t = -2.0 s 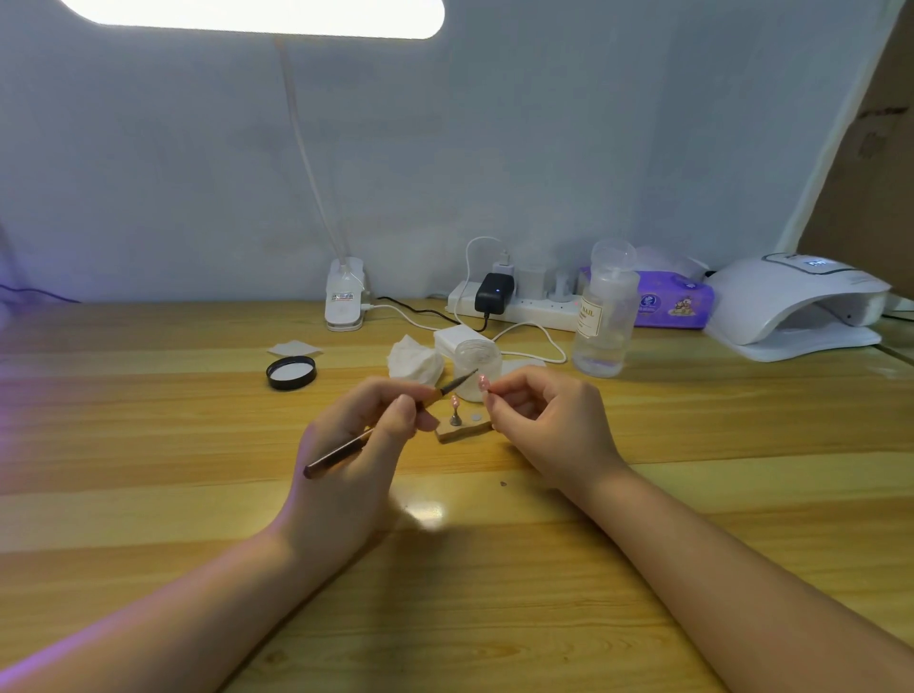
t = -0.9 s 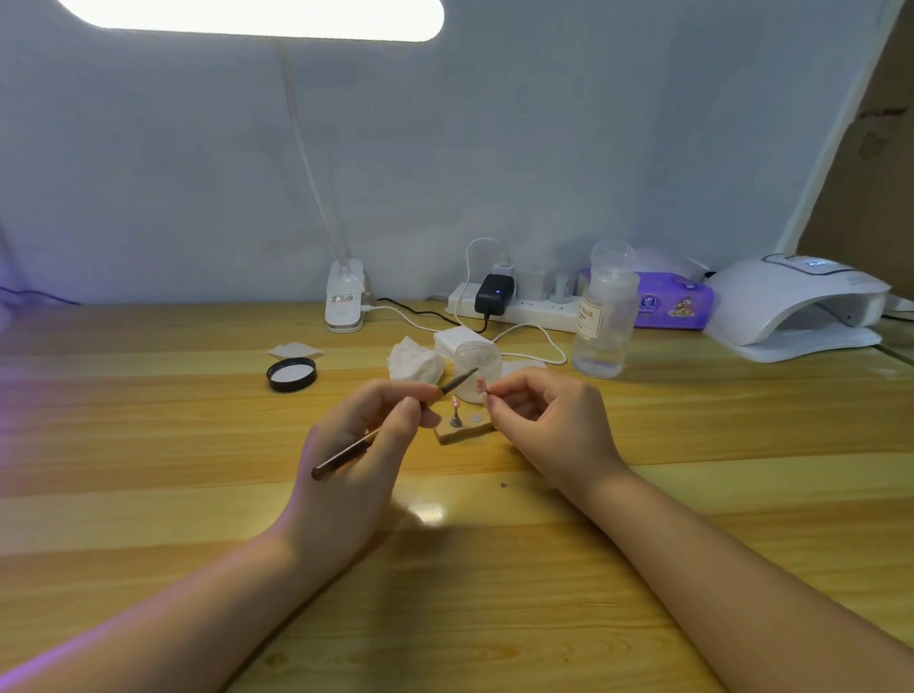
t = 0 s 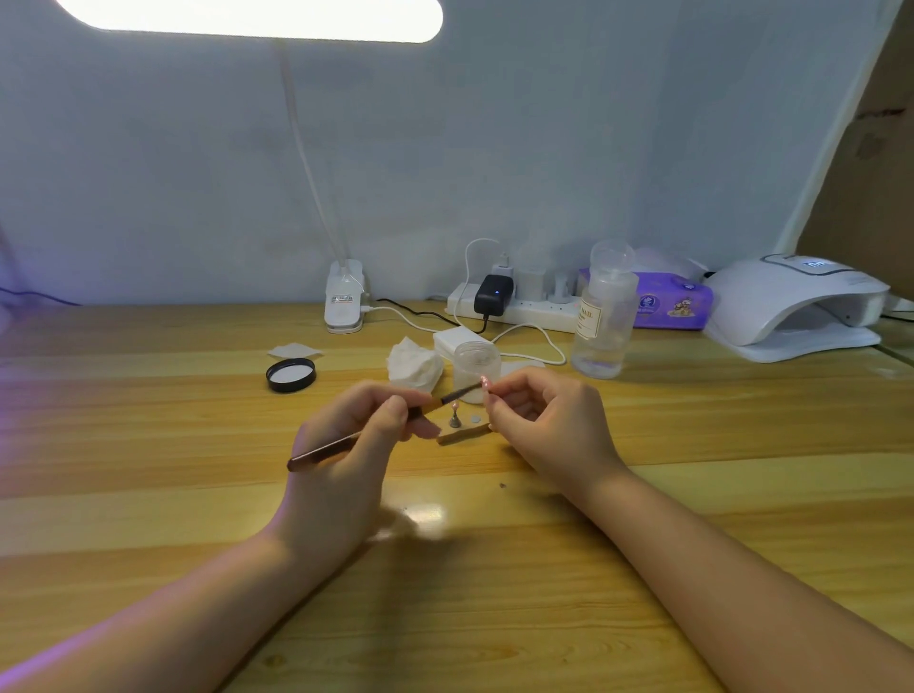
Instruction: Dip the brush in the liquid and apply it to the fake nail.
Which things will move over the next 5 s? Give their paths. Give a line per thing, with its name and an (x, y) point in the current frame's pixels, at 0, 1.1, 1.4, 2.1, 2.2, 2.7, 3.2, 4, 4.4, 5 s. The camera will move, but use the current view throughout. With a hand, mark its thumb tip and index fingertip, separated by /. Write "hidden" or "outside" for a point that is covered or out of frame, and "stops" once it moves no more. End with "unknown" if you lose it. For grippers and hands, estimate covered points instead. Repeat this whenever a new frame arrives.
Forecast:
brown-handled nail brush: (383, 426) (423, 412) (427, 414) (441, 414) (441, 416) (420, 405) (399, 438) (405, 438) (398, 441) (391, 437)
wooden fake nail rack: (483, 427) (484, 429) (486, 431) (465, 436) (465, 436) (487, 424) stops
pink fake nail on metal stand: (456, 414) (456, 414) (456, 414) (467, 414) (469, 414) (475, 413) (484, 397) stops
left hand: (411, 401)/(432, 404) (454, 452)/(455, 384) (456, 456)/(456, 386) (479, 481)/(471, 383) (483, 480)/(472, 381) (475, 483)/(443, 363) (439, 417)/(440, 417) (434, 413)/(451, 398) (417, 409)/(447, 416) (419, 407)/(439, 409)
right hand: (489, 401)/(483, 394) (474, 406)/(475, 404) (480, 413)/(481, 408) (465, 425)/(464, 415) (463, 423)/(462, 410) (470, 415)/(468, 415) (479, 402)/(477, 396) (487, 393)/(480, 384) (485, 394)/(480, 386) (489, 392)/(485, 390)

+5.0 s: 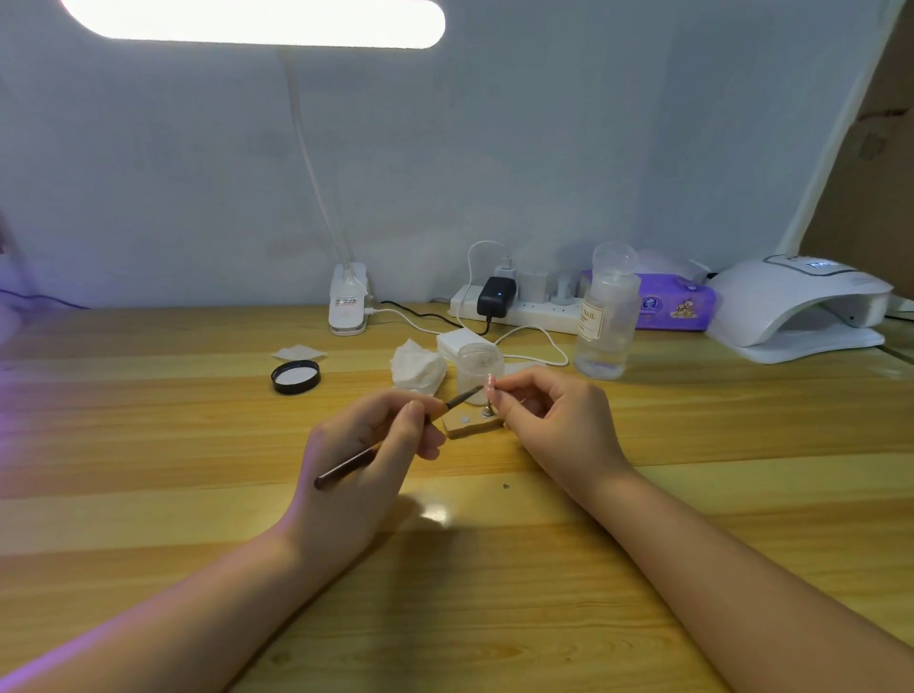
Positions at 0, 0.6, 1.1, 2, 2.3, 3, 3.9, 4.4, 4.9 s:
brown-handled nail brush: (396, 437) (411, 436) (406, 439) (411, 450) (416, 439) (401, 431) (398, 436) (397, 443) (399, 444)
left hand: (422, 408)/(443, 410) (439, 424)/(452, 398) (440, 422)/(453, 409) (444, 432)/(457, 422) (445, 426)/(461, 401) (432, 416)/(451, 407) (434, 425)/(450, 414) stops

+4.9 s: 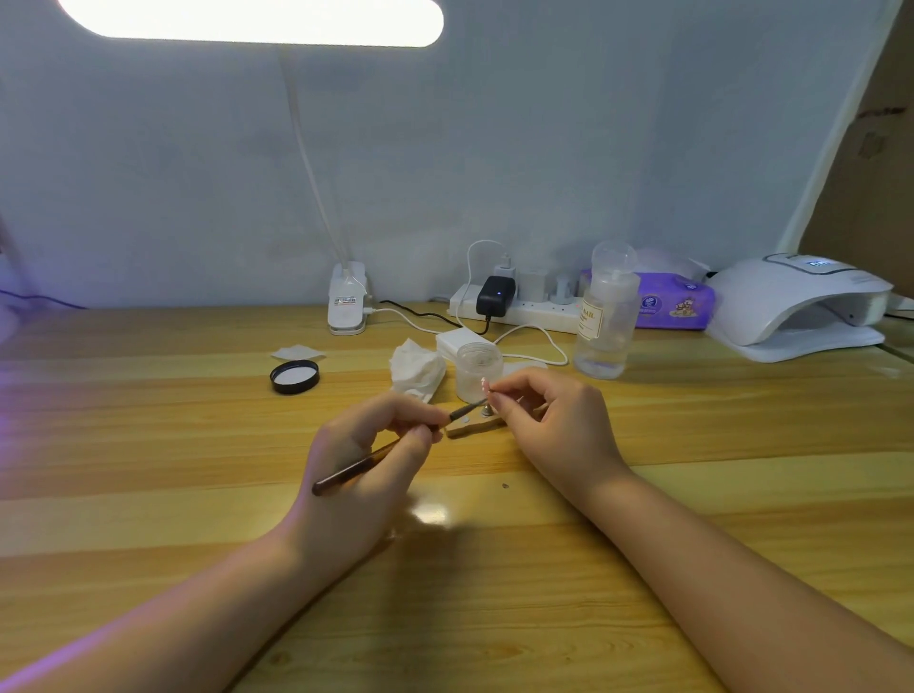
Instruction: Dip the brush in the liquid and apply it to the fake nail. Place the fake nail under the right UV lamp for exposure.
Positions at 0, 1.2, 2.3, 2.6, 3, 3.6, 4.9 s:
brown-handled nail brush: (398, 444) (412, 432) (424, 415) (424, 416) (410, 411) (407, 411) (660, 361)
wooden fake nail rack: (493, 421) hidden (472, 431) (471, 430) (504, 420) (499, 429) (833, 361)
pink fake nail on metal stand: hidden hidden (496, 396) (496, 396) (494, 403) (480, 410) (804, 332)
pink fake nail on metal stand: (486, 393) (486, 393) (474, 410) (476, 411) (475, 414) (458, 421) (775, 321)
left hand: (434, 429)/(450, 421) (452, 418)/(459, 402) (458, 440)/(456, 386) (463, 445)/(456, 385) (448, 436)/(441, 383) (442, 435)/(440, 384) (674, 363)/(692, 342)
right hand: (492, 397)/(484, 390) (492, 396)/(486, 389) (472, 415)/(471, 421) (470, 416)/(475, 416) (528, 392)/(583, 405) (519, 427)/(531, 403) (849, 387)/(884, 404)

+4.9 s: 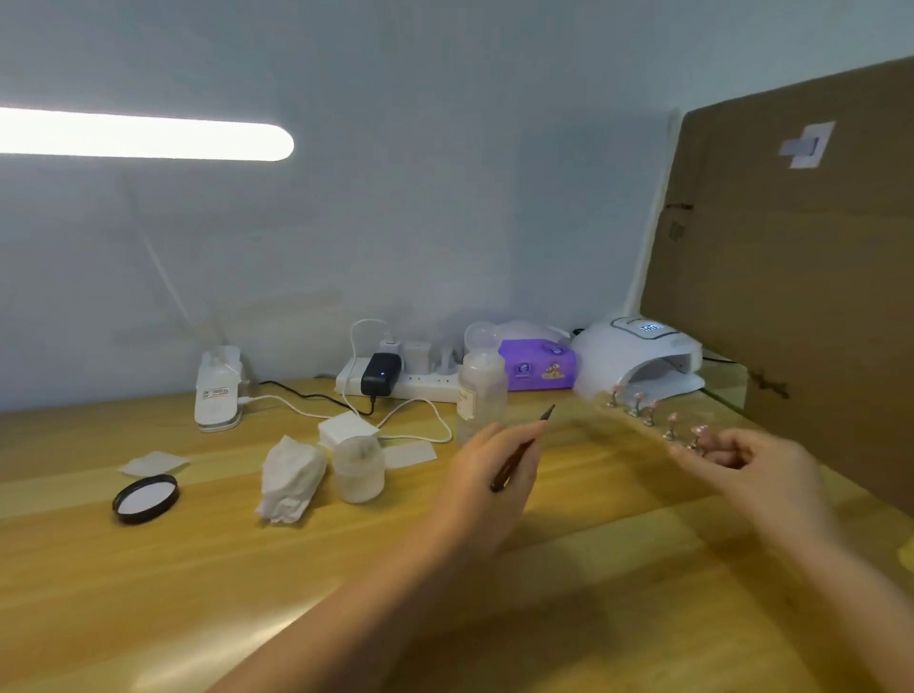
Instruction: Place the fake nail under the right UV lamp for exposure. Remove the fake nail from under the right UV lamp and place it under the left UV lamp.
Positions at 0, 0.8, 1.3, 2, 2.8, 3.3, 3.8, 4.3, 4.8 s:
brown-handled nail brush: (523, 447) (554, 460) (551, 460) (550, 458) (541, 454) (389, 486) (30, 530) outside outside
wooden fake nail rack: (657, 432) (680, 400) (653, 394) stops
left hand: (534, 449)/(547, 427) (573, 469)/(575, 428) (569, 467)/(573, 428) (573, 464)/(574, 430) (548, 464)/(548, 445) (371, 531)/(397, 515) outside outside outside
right hand: (670, 453)/(696, 464) (678, 409)/(693, 420) (671, 396)/(675, 403) (645, 333)/(634, 332) (602, 432)/(585, 391) (416, 485)/(365, 448) (32, 570)/(2, 493) outside outside

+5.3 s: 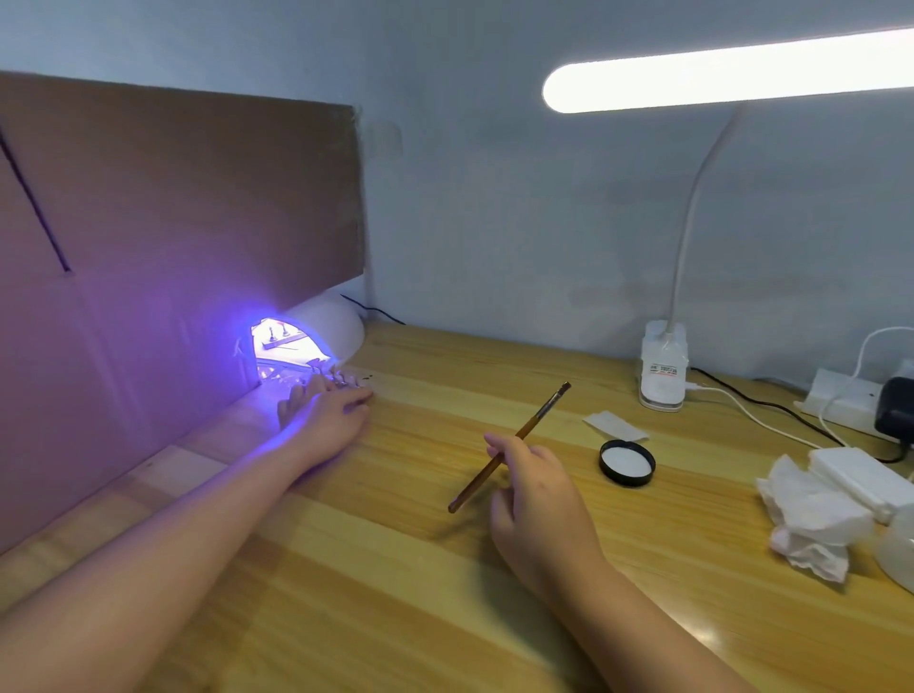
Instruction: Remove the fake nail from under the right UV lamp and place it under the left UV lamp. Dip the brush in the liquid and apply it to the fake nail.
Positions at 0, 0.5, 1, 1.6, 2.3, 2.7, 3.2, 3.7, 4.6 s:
brown-handled nail brush: (508, 449) (560, 396) outside outside outside outside outside (847, 560) (908, 591)
wooden fake nail rack: (336, 380) (458, 435) (515, 472) (726, 596) outside stops
small translucent jar: (900, 547) (900, 547) (900, 547) (900, 547) (900, 547) (900, 547) (900, 547) (900, 547) outside
left hand: (362, 398)/(374, 385) (480, 466)/(498, 440) (454, 455)/(468, 389) (641, 587)/(665, 503) (845, 621)/(857, 564) outside outside outside/(888, 546) outside
right hand: (504, 487)/(484, 423) (567, 441)/(533, 384) outside/(862, 534) outside outside outside outside outside outside

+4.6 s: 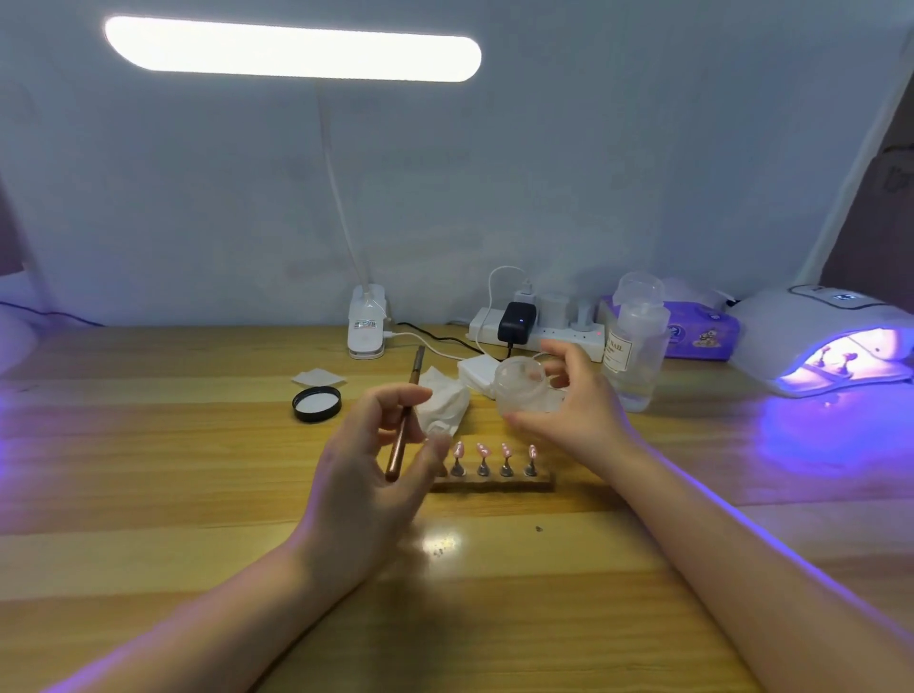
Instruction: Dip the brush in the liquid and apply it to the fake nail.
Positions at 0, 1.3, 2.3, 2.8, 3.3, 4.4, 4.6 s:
brown-handled nail brush: (407, 413) (421, 397) (361, 388) (346, 379) (341, 379) (417, 379) (423, 387)
small translucent jar: (524, 390) (480, 380) (532, 406) (525, 401) (525, 401) hidden hidden
crumpled white tissue: (443, 403) (443, 403) (443, 403) (443, 403) (430, 412) (456, 411) (467, 412)
left hand: (448, 438)/(434, 396) (428, 393)/(447, 387) (357, 386)/(370, 375) (353, 382)/(366, 351) (349, 387)/(357, 352) (467, 444)/(434, 375) (472, 440)/(444, 384)
right hand: (501, 409)/(538, 337) (473, 413)/(479, 308) (512, 414)/(558, 352) (468, 364)/(480, 338) (435, 423)/(427, 397) (449, 415)/(436, 414) (462, 423)/(448, 410)

